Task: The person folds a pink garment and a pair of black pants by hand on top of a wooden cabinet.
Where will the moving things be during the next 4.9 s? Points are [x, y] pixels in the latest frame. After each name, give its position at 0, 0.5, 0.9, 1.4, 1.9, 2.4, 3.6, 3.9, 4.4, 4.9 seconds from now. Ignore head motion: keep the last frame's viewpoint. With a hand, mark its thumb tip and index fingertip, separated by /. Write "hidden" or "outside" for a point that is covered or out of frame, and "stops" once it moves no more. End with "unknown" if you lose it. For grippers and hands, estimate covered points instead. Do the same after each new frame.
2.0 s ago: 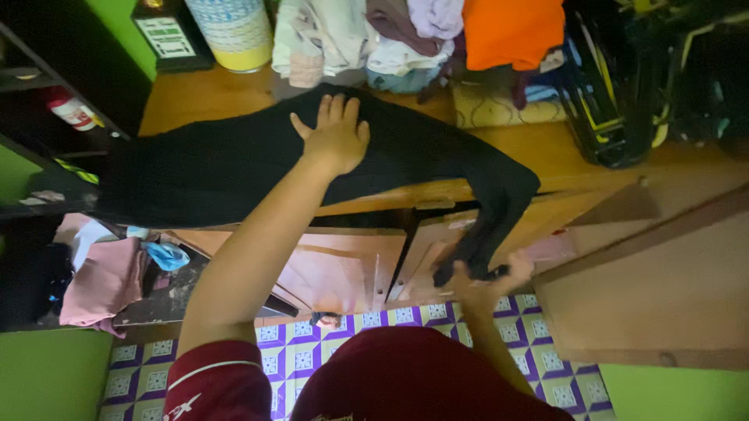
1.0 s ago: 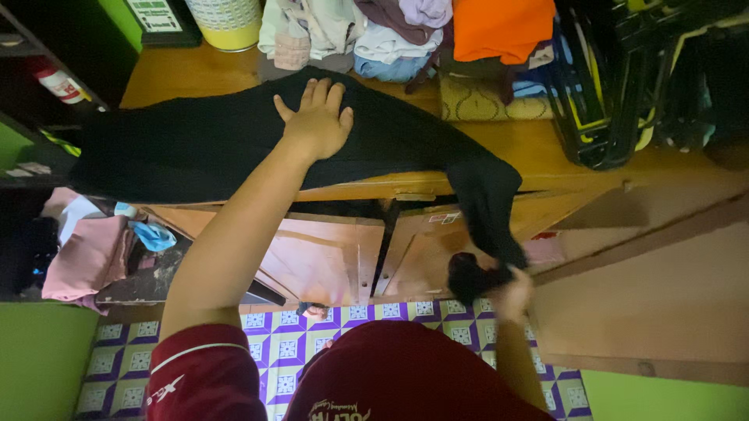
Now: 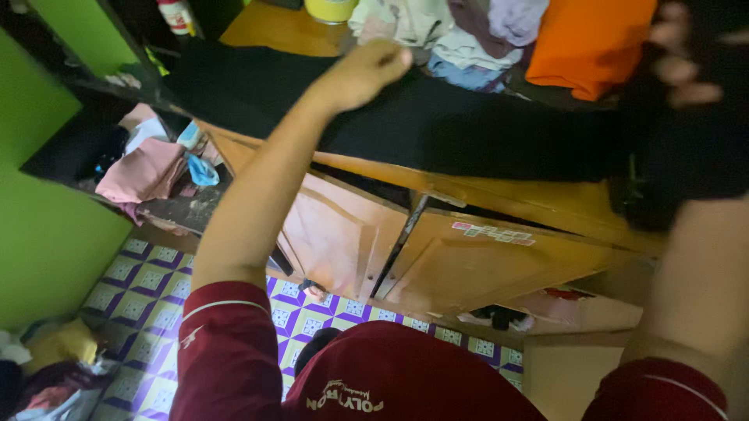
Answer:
black pants: [410, 123] [352, 118] [350, 110] [362, 108] [355, 113] [357, 106] [346, 99] [347, 102] [352, 103] [352, 108]
left hand: [411, 70]/[409, 56] [253, 35]/[304, 56] [257, 82]/[252, 65] [235, 79]/[211, 39] [224, 77]/[216, 70] [222, 43]/[212, 43] [446, 115]/[446, 94] [514, 115]/[530, 91] [510, 73]/[510, 55] [489, 99]/[486, 78]
right hand: [664, 23]/[675, 16] [341, 26]/[325, 38] [410, 55]/[409, 55] [478, 103]/[480, 92] [491, 101]/[494, 93] [498, 94]/[508, 81] [523, 156]/[524, 135] [522, 163]/[524, 140] [518, 156]/[528, 146] [534, 136]/[537, 124]

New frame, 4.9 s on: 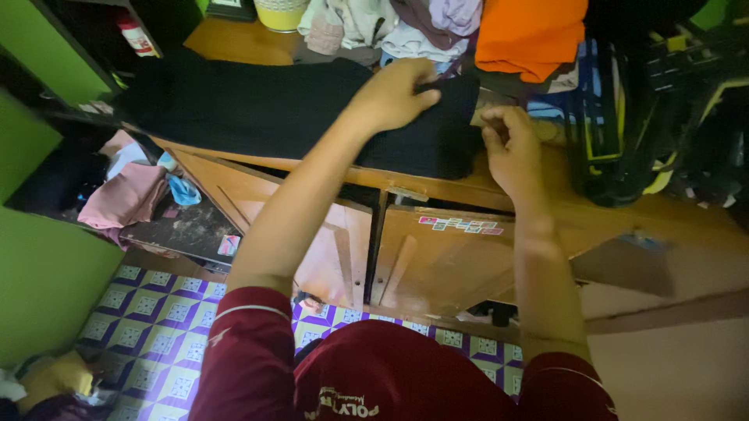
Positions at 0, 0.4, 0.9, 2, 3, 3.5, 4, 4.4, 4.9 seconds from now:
black pants: [298, 115] [308, 116] [298, 116] [291, 113] [242, 115] [243, 113] [254, 114] [241, 116] [241, 113]
left hand: [434, 96]/[430, 74] [291, 115]/[287, 94] [199, 94]/[191, 93] [357, 169]/[348, 120] [223, 107]/[198, 66] [219, 104]/[212, 88] [217, 71]/[220, 64] [208, 99]/[198, 98] [201, 58]/[206, 54]
right hand: [483, 129]/[484, 116] [441, 140]/[445, 99] [428, 112]/[434, 109] [449, 122]/[463, 122] [298, 84]/[296, 75] [342, 94]/[331, 74] [343, 59]/[344, 54] [308, 83]/[306, 68] [278, 171]/[243, 115]

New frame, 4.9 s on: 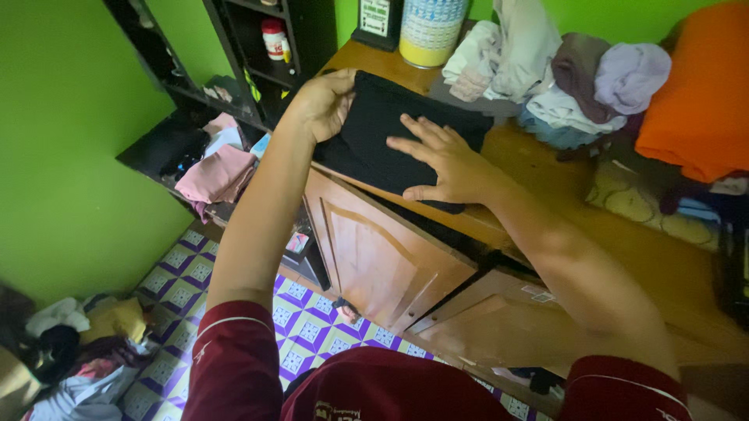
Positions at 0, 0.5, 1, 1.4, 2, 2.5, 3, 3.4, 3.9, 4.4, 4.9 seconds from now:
black pants: [380, 138] [384, 141] [386, 148] [380, 141] [385, 144] [387, 127] [372, 139] [379, 138] [381, 136] [377, 141] [429, 163]
left hand: [353, 79]/[358, 76] [386, 92]/[375, 78] [393, 137]/[387, 107] [379, 124]/[375, 101] [355, 104]/[351, 103] [351, 70]/[356, 69] [417, 137]/[416, 117] [458, 227]/[468, 188] [463, 225]/[472, 189] [412, 216]/[419, 143] [422, 226]/[450, 171]
right hand: [406, 203]/[391, 144] [437, 141]/[436, 119] [475, 120]/[476, 108] [471, 121]/[468, 108] [351, 168]/[359, 141] [353, 153]/[357, 150] [443, 119]/[446, 113] [494, 133]/[494, 123] [508, 135]/[487, 113] [489, 154]/[440, 137] [528, 169]/[503, 166]

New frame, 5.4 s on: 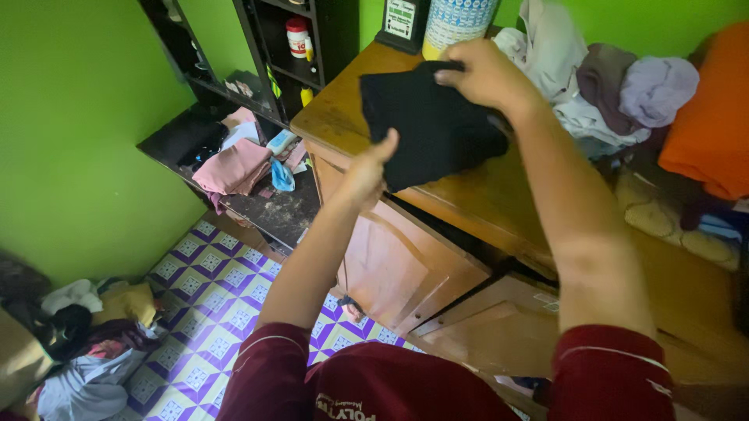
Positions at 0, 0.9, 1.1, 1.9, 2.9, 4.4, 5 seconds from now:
left hand: [397, 137]/[402, 145] [388, 141]/[394, 134] [388, 145]/[385, 119] [390, 182]/[366, 145] [384, 194]/[378, 190] [423, 132]/[399, 99] [426, 137]/[402, 102]
right hand: [440, 81]/[448, 70] [479, 51]/[483, 52] [454, 76]/[468, 68] [476, 92]/[486, 90] [506, 160]/[510, 151] [453, 103]/[465, 79] [436, 115]/[435, 90]

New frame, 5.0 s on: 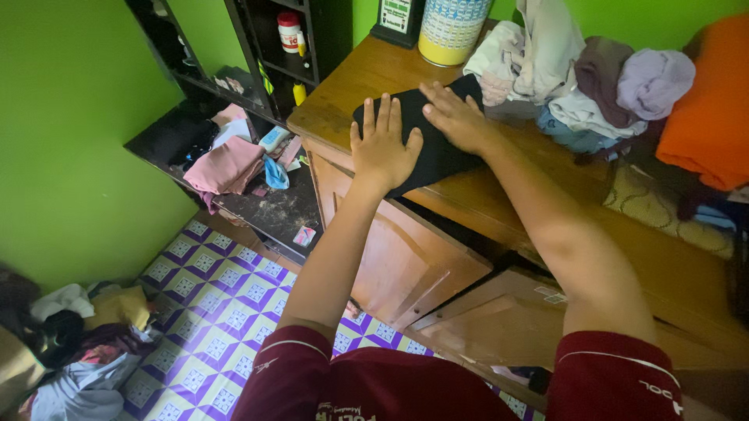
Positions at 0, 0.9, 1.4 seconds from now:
black pants: [427, 138] [430, 136] [449, 146]
left hand: [418, 134]/[393, 100] [409, 110]/[389, 108] [431, 130]/[404, 131]
right hand: [427, 111]/[425, 87] [462, 167]/[451, 177] [491, 140]/[476, 142]

